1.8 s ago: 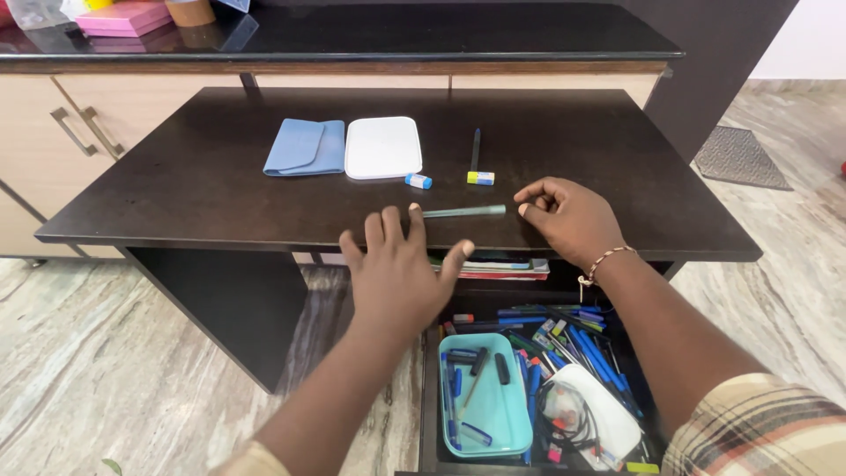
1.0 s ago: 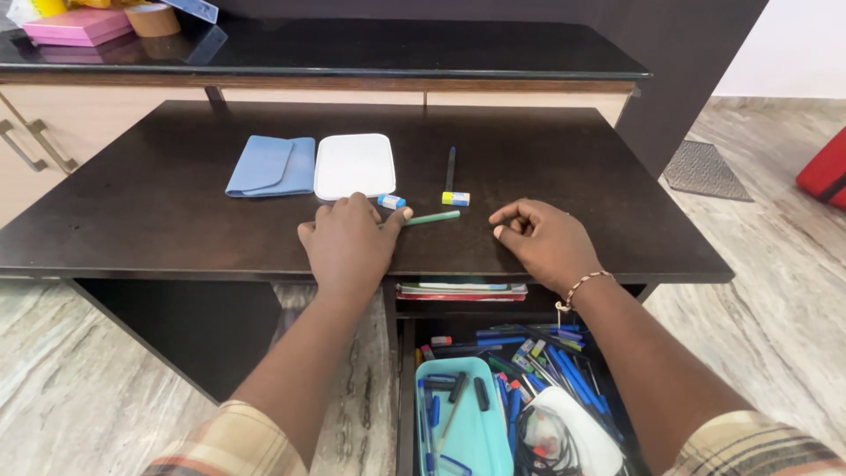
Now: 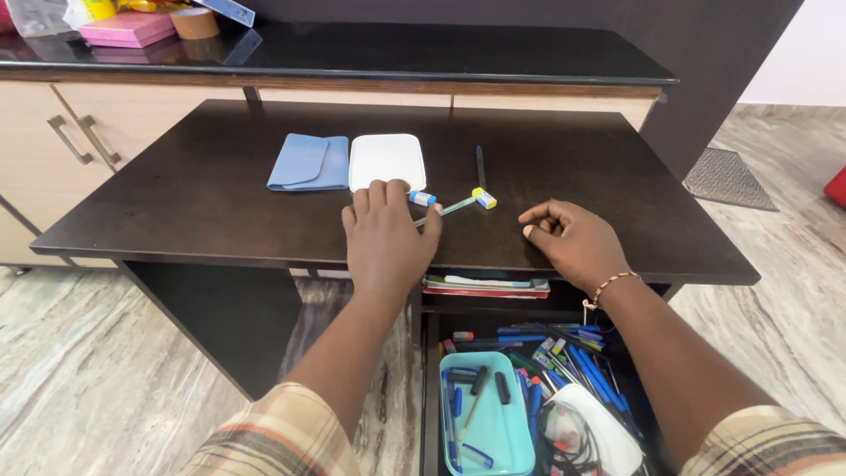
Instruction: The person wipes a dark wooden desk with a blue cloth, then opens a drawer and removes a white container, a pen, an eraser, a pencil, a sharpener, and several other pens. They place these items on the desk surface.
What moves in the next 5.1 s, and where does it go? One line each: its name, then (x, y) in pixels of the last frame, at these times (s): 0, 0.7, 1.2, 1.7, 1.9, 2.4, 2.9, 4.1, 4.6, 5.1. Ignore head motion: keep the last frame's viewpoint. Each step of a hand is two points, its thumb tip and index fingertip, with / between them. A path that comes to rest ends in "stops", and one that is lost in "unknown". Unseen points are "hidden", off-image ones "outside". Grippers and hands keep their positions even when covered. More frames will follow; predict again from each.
translucent green pen: (443, 212) (451, 222) (451, 222) (451, 222) (451, 222) (451, 222) (451, 222) (432, 205) (420, 194) (427, 199)
pale yellow pen: (471, 413) (471, 413) (464, 415) (458, 417) (456, 382) (498, 242) (507, 225) (500, 189) (489, 187) (487, 188)
blue and white eraser: (422, 198) (422, 198) (422, 198) (422, 198) (422, 198) (422, 198) (422, 198) (422, 198) (392, 189) (399, 191)
left hand: (435, 212)/(406, 194) (466, 241)/(438, 177) (464, 241)/(435, 182) (463, 240)/(432, 186) (463, 240)/(432, 185) (456, 234)/(431, 184) (449, 231)/(432, 184) (453, 232)/(451, 202) (451, 227)/(442, 197) (462, 234)/(454, 206)
right hand: (526, 233)/(524, 224) (488, 327)/(479, 319) (496, 426)/(472, 413) (467, 417)/(469, 411) (464, 389)/(460, 378) (512, 257)/(498, 238) (522, 233)/(497, 220) (502, 219)/(498, 204) (505, 221)/(483, 200) (504, 220)/(487, 190)

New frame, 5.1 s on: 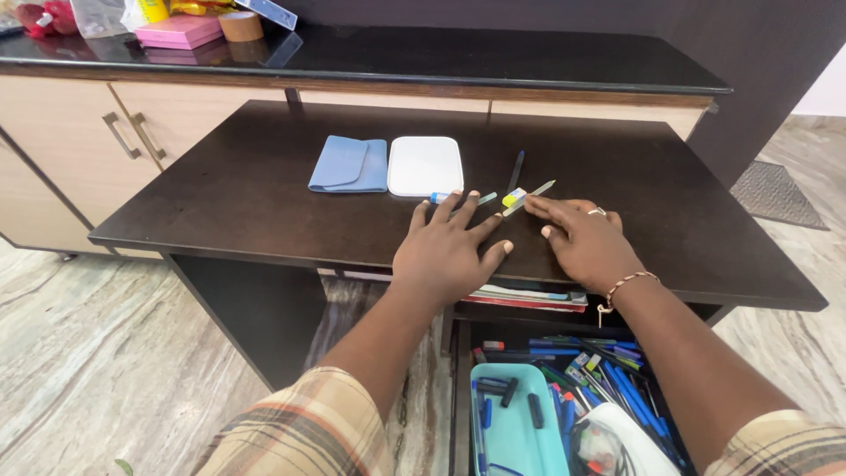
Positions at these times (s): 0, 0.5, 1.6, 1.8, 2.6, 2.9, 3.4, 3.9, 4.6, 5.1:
left hand: (504, 244)/(495, 215) (505, 246)/(481, 205) (508, 264)/(490, 219) (503, 265)/(493, 219) (512, 398)/(525, 384) (510, 421)/(510, 402) (504, 420)/(515, 406) (499, 429)/(513, 418) (513, 416)/(532, 407) (478, 277)/(504, 257)
right hand: (546, 232)/(529, 200) (545, 234)/(535, 200) (542, 255)/(545, 222) (543, 270)/(542, 238) (546, 281)/(544, 245) stops

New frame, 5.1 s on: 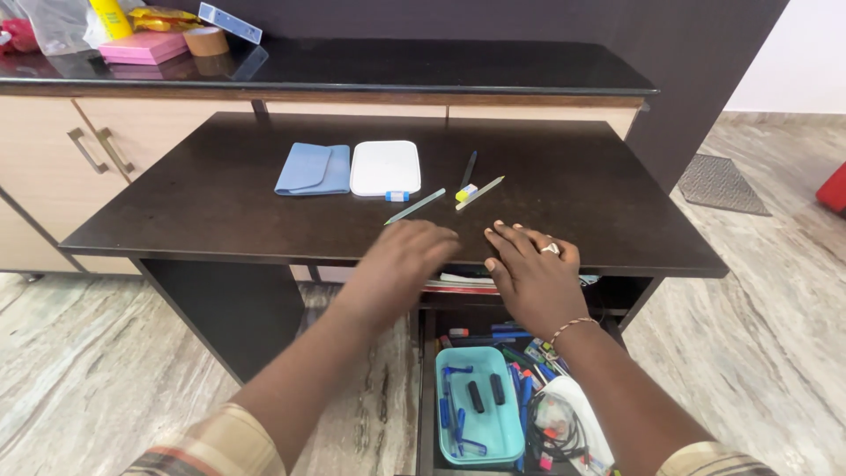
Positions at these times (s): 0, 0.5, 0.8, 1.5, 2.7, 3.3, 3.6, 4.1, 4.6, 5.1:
black pen cap: (476, 397) (476, 397) (476, 397) (476, 397) (469, 394) (463, 334) (459, 299) (452, 233) (436, 211) (431, 203)
left hand: (430, 263)/(453, 243) (410, 234)/(411, 192) (414, 237)/(397, 215) stops
right hand: (492, 265)/(490, 232) (494, 263)/(492, 231) (493, 264)/(491, 232) (492, 265)/(492, 232) (473, 413)/(461, 377) (484, 406)/(466, 396) (480, 345)/(474, 340) (469, 241)/(457, 240) (454, 231)/(444, 225) (447, 223)/(440, 220)

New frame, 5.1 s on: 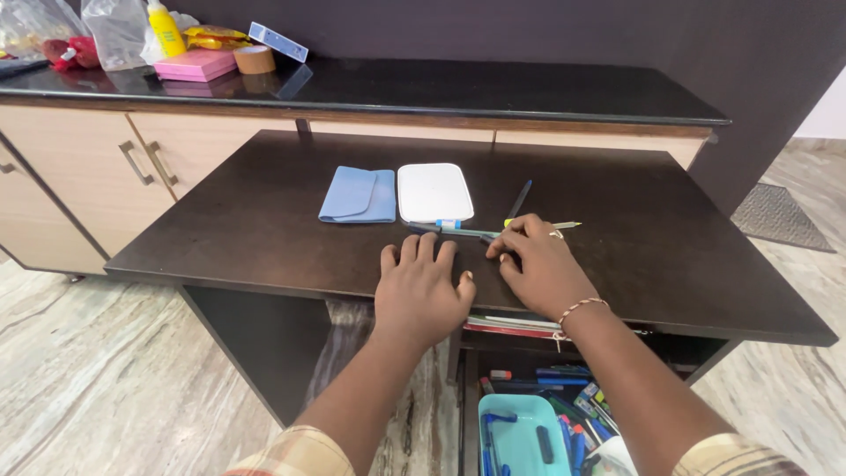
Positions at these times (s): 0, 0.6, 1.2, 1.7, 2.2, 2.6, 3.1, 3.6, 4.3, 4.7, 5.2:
black pen cap: (545, 446) (545, 446) (545, 446) (545, 446) (545, 446) (545, 446) (544, 446) (544, 447) (516, 290) (509, 263) (490, 248)
left hand: (466, 277)/(446, 248) (467, 278)/(452, 240) (467, 276)/(455, 244) (466, 273)/(460, 247) (469, 280)/(462, 251) (470, 283)/(463, 253) (467, 282)/(460, 254) (466, 284)/(461, 255) (468, 281)/(462, 251) (490, 280)/(450, 236) (497, 275)/(463, 219)
right hand: (503, 261)/(496, 256) (498, 270)/(495, 249) (510, 262)/(502, 259) (507, 284)/(503, 258) (522, 326)/(512, 276) (541, 380)/(524, 334) (551, 446)/(534, 430) (548, 464)/(538, 442) (510, 311)/(515, 280) (494, 277)/(506, 260) (490, 258)/(499, 235)

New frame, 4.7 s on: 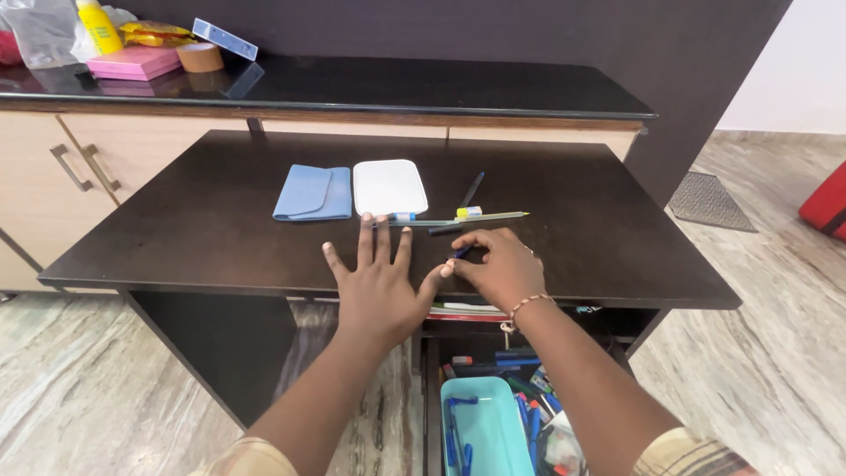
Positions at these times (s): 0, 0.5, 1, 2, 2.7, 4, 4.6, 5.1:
black pen cap: (460, 253) (442, 240) (436, 238) stops
uncapped pen with blue grip: hidden hidden hidden hidden hidden hidden (430, 267) (427, 244)
left hand: (442, 270)/(403, 230) (449, 265)/(416, 213) (442, 250)/(412, 204) (427, 249)/(416, 211) (453, 350)/(455, 294) (475, 386)/(496, 367) (418, 264)/(419, 255) (421, 247)/(395, 231)
right hand: (447, 267)/(458, 250) (443, 249)/(452, 228) (448, 242)/(447, 231) (515, 258)/(510, 248) (516, 261)/(511, 249) stops

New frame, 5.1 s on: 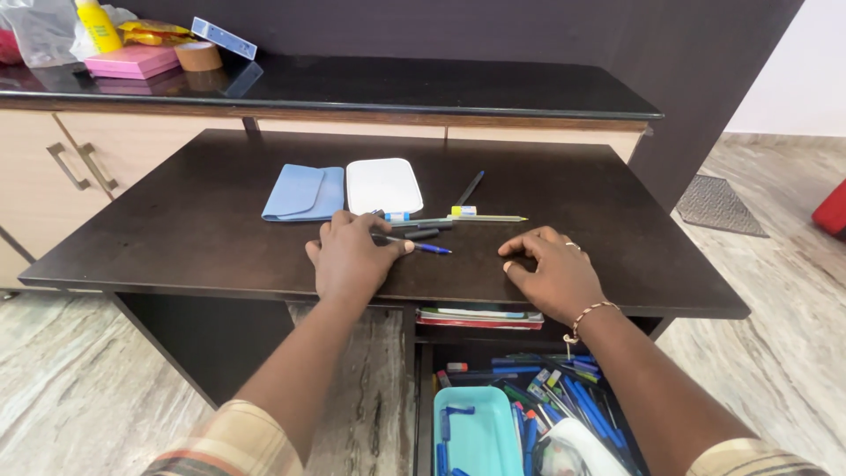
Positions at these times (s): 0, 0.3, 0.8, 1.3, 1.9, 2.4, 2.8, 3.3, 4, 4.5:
uncapped pen with blue grip: (411, 245) (410, 243) (407, 241) (407, 240) (417, 246) (412, 267) (412, 267) (412, 267) (333, 264) (333, 260)
pen with blue cap: (442, 459) (442, 459) (442, 459) (442, 459) (442, 459) (442, 459) (442, 459) (449, 432) (456, 396) (427, 328)
left hand: (411, 248)/(385, 232) (410, 246)/(392, 237) (408, 243)/(388, 225) (421, 236)/(396, 232) (438, 261)/(406, 237) (438, 263)/(410, 238) (440, 264)/(411, 243) (441, 265)/(412, 244) (439, 264)/(410, 244) (435, 261)/(413, 240)
right hand: (509, 270)/(505, 256) (507, 269)/(505, 257) (507, 270)/(506, 256) (507, 269)/(504, 256) (511, 290)/(507, 276) (503, 360)/(489, 341) outside/(444, 413) (465, 472)/(458, 414) (470, 419)/(477, 405) (460, 339)/(444, 315)

